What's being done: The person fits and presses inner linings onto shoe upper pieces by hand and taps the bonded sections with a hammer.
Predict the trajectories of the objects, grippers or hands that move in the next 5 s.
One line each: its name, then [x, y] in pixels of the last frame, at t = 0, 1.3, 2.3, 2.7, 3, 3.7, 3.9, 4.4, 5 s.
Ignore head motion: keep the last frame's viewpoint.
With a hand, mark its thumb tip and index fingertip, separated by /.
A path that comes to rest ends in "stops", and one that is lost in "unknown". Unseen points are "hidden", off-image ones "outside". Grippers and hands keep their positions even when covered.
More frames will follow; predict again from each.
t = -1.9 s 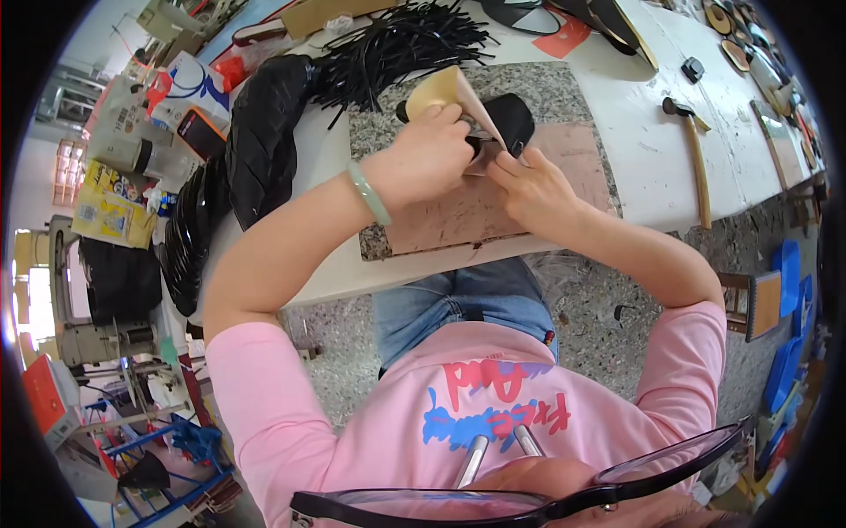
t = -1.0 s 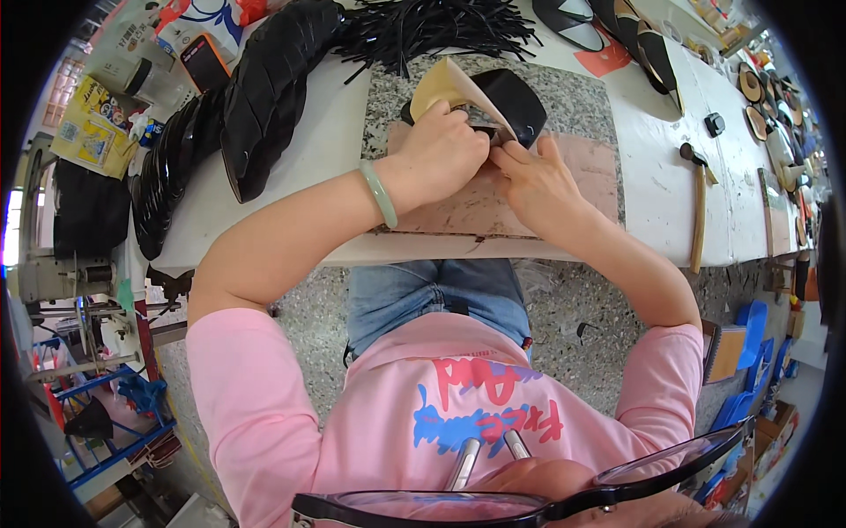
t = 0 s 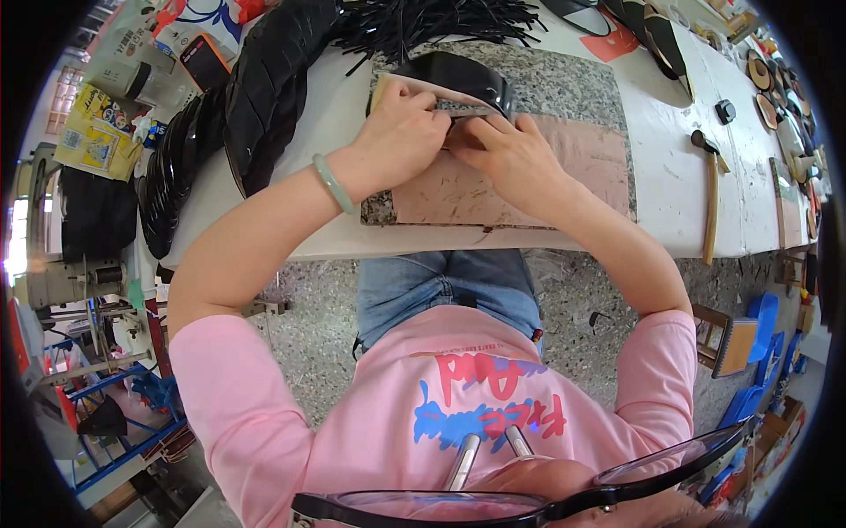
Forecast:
black shoe upper with beige lining: [452, 90] [411, 106] [414, 100] [479, 158] [478, 150] [498, 161] [498, 164] [506, 177] [503, 189]
left hand: [433, 141]/[430, 131] [415, 145]/[409, 144] [389, 12]/[394, 12] [496, 176]/[474, 150] [468, 188]/[454, 169] [445, 155]/[447, 145] [467, 146]/[471, 133] [489, 169]/[501, 149] [492, 176]/[497, 161]
right hand: [486, 165]/[461, 148] [469, 174]/[457, 163] [457, 121]/[455, 114] [535, 142]/[543, 97] [521, 174]/[505, 150] [556, 176]/[562, 167] [533, 172]/[538, 160] [537, 192]/[539, 156] [524, 194]/[545, 181]

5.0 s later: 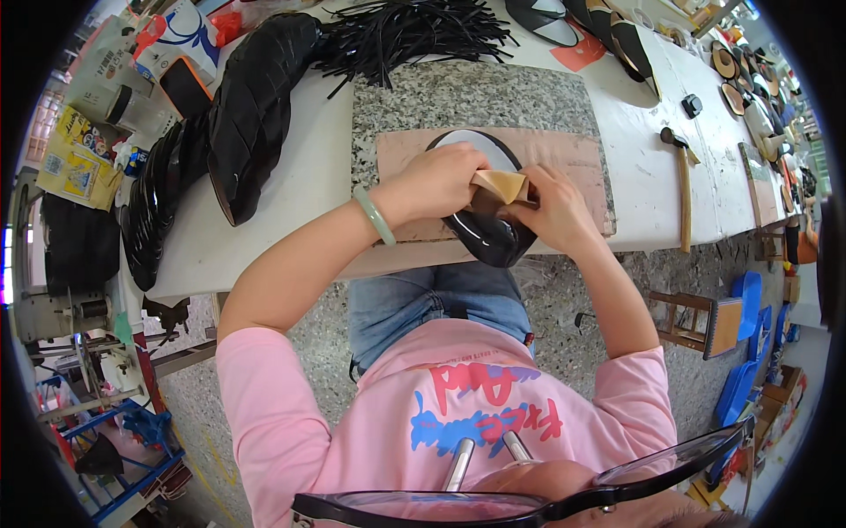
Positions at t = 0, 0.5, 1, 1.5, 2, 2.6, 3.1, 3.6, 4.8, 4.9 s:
black shoe upper with beige lining: [486, 201] [482, 205] [483, 204] [482, 203] [483, 204] [481, 197] [490, 184] [486, 195] [455, 180] [453, 177]
left hand: [474, 189]/[478, 175] [499, 180]/[476, 171] [491, 175]/[472, 161] [469, 171]/[440, 161] [479, 178]/[481, 164] [490, 176]/[482, 165] [488, 175]/[452, 165] [470, 187]/[454, 167] [430, 157]/[416, 150] [428, 155]/[414, 148]
right hand: [507, 204]/[526, 189] [511, 188]/[528, 186] [528, 236]/[509, 210] [509, 196]/[490, 180] [512, 207]/[516, 130] [513, 176]/[529, 182] [522, 152]/[535, 141] [525, 212]/[509, 180] [460, 153]/[466, 141] [460, 152]/[464, 142]

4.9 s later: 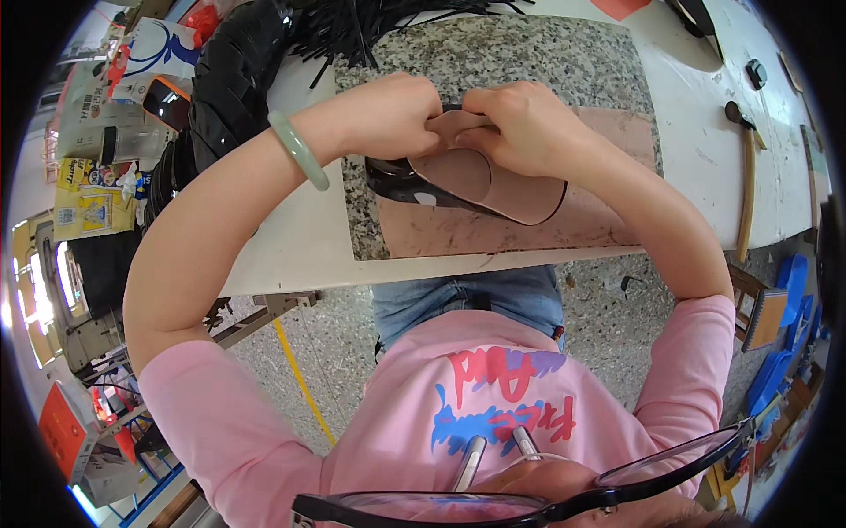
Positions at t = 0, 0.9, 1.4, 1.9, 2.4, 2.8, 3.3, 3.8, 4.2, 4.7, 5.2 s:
black shoe upper with beige lining: [467, 169] [467, 162] [451, 166] [448, 178] [449, 176] [443, 165] [486, 175] [506, 130] [496, 141] [406, 106] [464, 162]
left hand: [433, 145]/[418, 135] [431, 137]/[408, 118] [412, 149]/[404, 129] [396, 149]/[400, 129] [390, 123]/[388, 105] [382, 149]/[407, 99] [420, 120]/[440, 96] [433, 92]/[446, 80] [441, 107]/[445, 91] [357, 141]/[396, 136] [393, 150]/[437, 154]
right hand: [473, 138]/[479, 123] [489, 100]/[488, 76] [487, 190]/[473, 154] [468, 192]/[444, 172] [465, 190]/[417, 167] [471, 209]/[448, 186] [501, 227]/[459, 196] [475, 153]/[458, 114] [483, 103]/[477, 83] [497, 81]/[486, 37] [448, 190]/[439, 162]

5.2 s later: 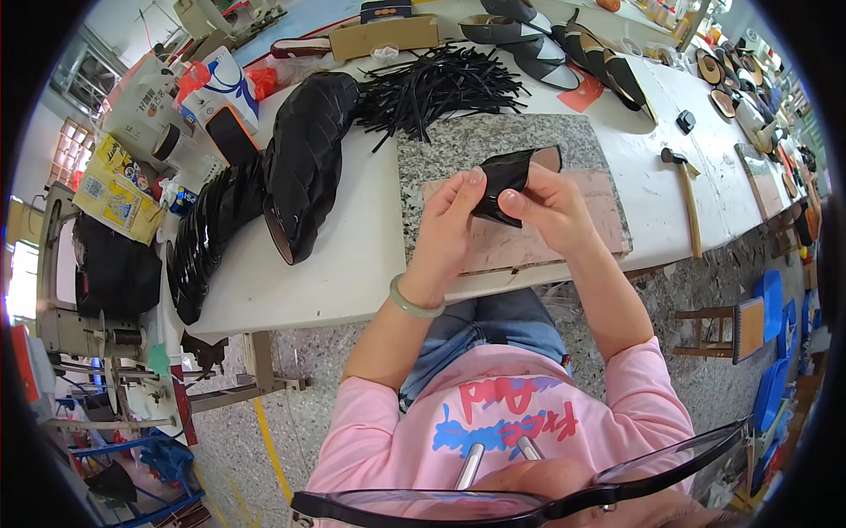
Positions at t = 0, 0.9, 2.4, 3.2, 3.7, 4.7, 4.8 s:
black shoe upper with beige lining: [510, 181] [485, 207] [485, 225] [499, 209] [487, 227] [516, 251] [518, 252]
left hand: [473, 170]/[494, 178] [440, 211]/[439, 181] [482, 277]/[466, 262] [485, 285]/[477, 271] [489, 165]/[487, 159] [480, 192]/[494, 193] [478, 195]/[492, 197]
right hand: [503, 196]/[491, 187] [457, 250]/[437, 209] [528, 263]/[503, 223] [513, 282]/[512, 269] [522, 191]/[519, 164] [515, 212]/[504, 191] [517, 215]/[504, 196]

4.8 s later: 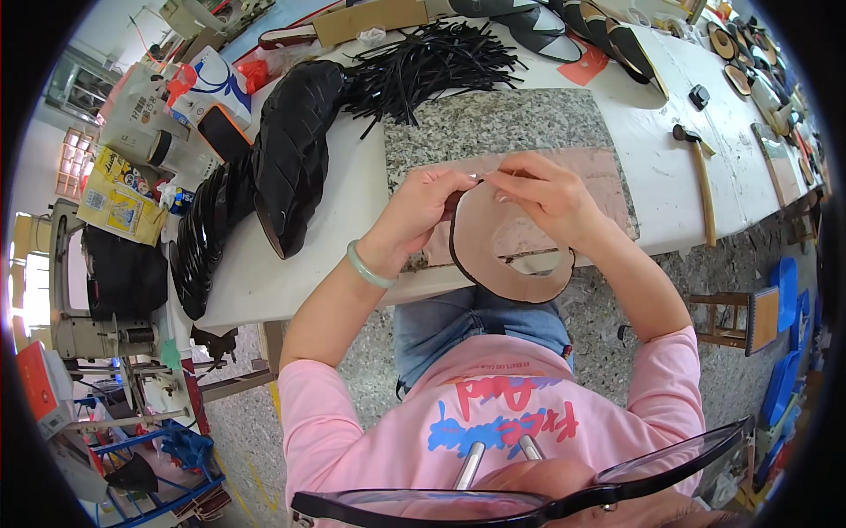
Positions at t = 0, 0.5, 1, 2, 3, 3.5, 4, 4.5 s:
black shoe upper with beige lining: [510, 240] [512, 245] [514, 247] [492, 235] [500, 249] stops
left hand: [467, 180]/[483, 181] [477, 186]/[490, 191] [488, 186]/[496, 201] [502, 183]/[487, 180] [477, 231]/[486, 216] [493, 235]/[485, 206] [493, 233]/[480, 201] [488, 226]/[471, 199]
right hand: [508, 200]/[491, 181] [501, 206]/[496, 191] [506, 203]/[515, 191] [530, 260]/[516, 244] [528, 247]/[528, 222] [515, 234]/[536, 224] [512, 231]/[530, 222] [518, 226]/[528, 207]

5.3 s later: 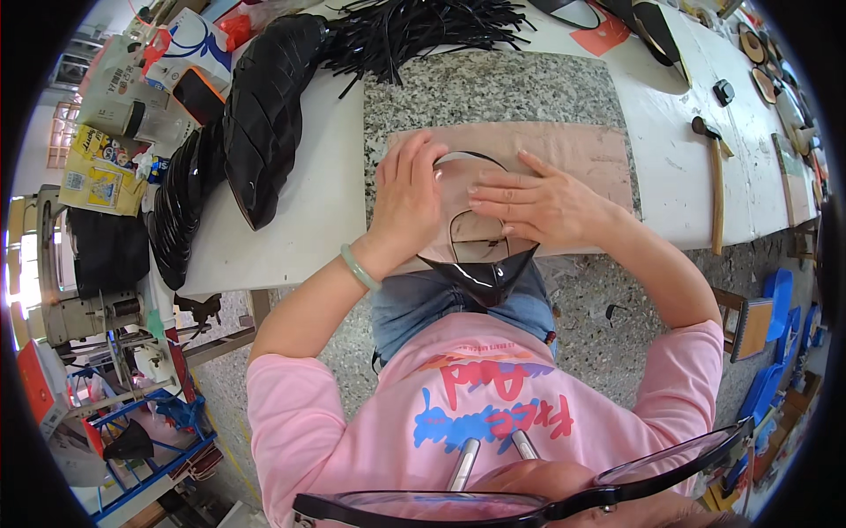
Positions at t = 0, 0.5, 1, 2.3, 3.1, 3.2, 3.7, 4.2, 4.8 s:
black shoe upper with beige lining: [477, 224] [474, 222] [513, 231] [547, 153] [555, 151] [557, 158] [534, 169] [421, 174] [392, 185]
wooden-handled hammer: [718, 177] [718, 177] [718, 177] [670, 142] [641, 192] [630, 209] [589, 194] [530, 193] [488, 201]
left hand: [446, 177]/[446, 158] [440, 221]/[455, 177] [500, 262]/[502, 236] [540, 117]/[541, 98] [536, 111]/[534, 97] [534, 124]/[537, 109] [471, 169]/[476, 154] [414, 228]/[397, 198] [389, 221]/[382, 202]
right hand: [511, 233]/[475, 207] [494, 193]/[463, 159] [534, 241]/[533, 221] [646, 149]/[641, 115] [626, 205]/[623, 167] [619, 211]/[603, 179] [580, 197]/[550, 169] [528, 203]/[478, 179] [500, 207]/[447, 191]

